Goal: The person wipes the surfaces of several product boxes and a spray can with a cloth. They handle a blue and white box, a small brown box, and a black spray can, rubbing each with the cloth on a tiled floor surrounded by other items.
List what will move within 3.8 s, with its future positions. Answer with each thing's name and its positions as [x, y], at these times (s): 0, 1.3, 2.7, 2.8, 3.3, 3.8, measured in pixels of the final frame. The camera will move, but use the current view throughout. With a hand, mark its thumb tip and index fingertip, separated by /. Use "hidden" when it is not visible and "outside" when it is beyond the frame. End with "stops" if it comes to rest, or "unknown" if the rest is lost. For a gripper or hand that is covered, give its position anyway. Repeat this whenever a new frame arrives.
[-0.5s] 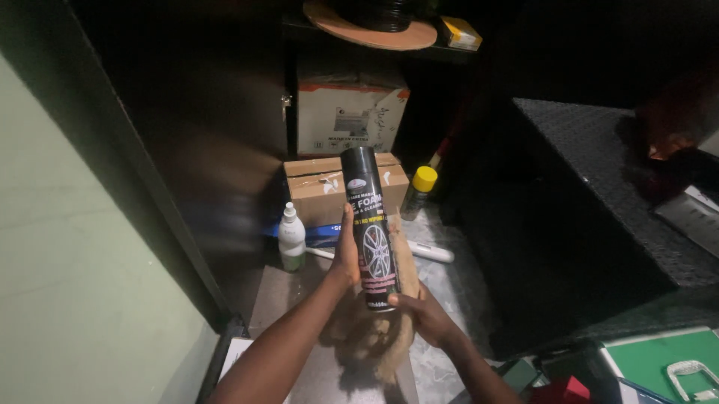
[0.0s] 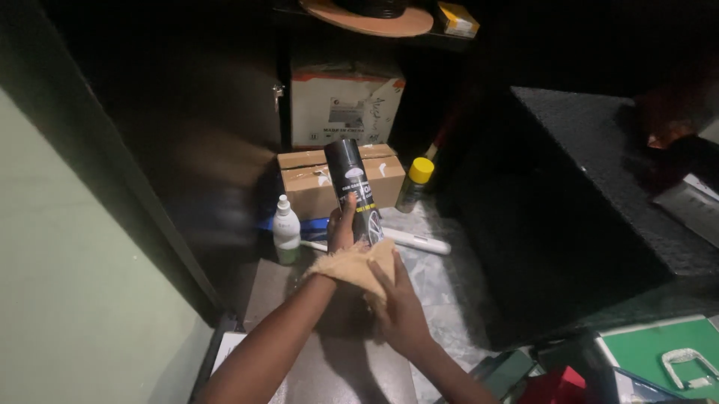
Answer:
black tire foam spray can: [358, 211] [381, 256] [434, 288] [445, 298] [450, 302] [477, 325]
tan cloth: [359, 269] [391, 221] [484, 289] [494, 286] [478, 310] [492, 298]
left hand: [350, 197]/[366, 207] [372, 225]/[394, 236] [437, 309]/[429, 268] [448, 318]/[439, 278] [454, 333]/[444, 298] [439, 320]/[442, 295]
right hand: [371, 296]/[371, 260] [403, 241]/[409, 210] [498, 267]/[485, 256] [504, 266]/[494, 252] [449, 301]/[458, 275] [487, 318]/[492, 273]

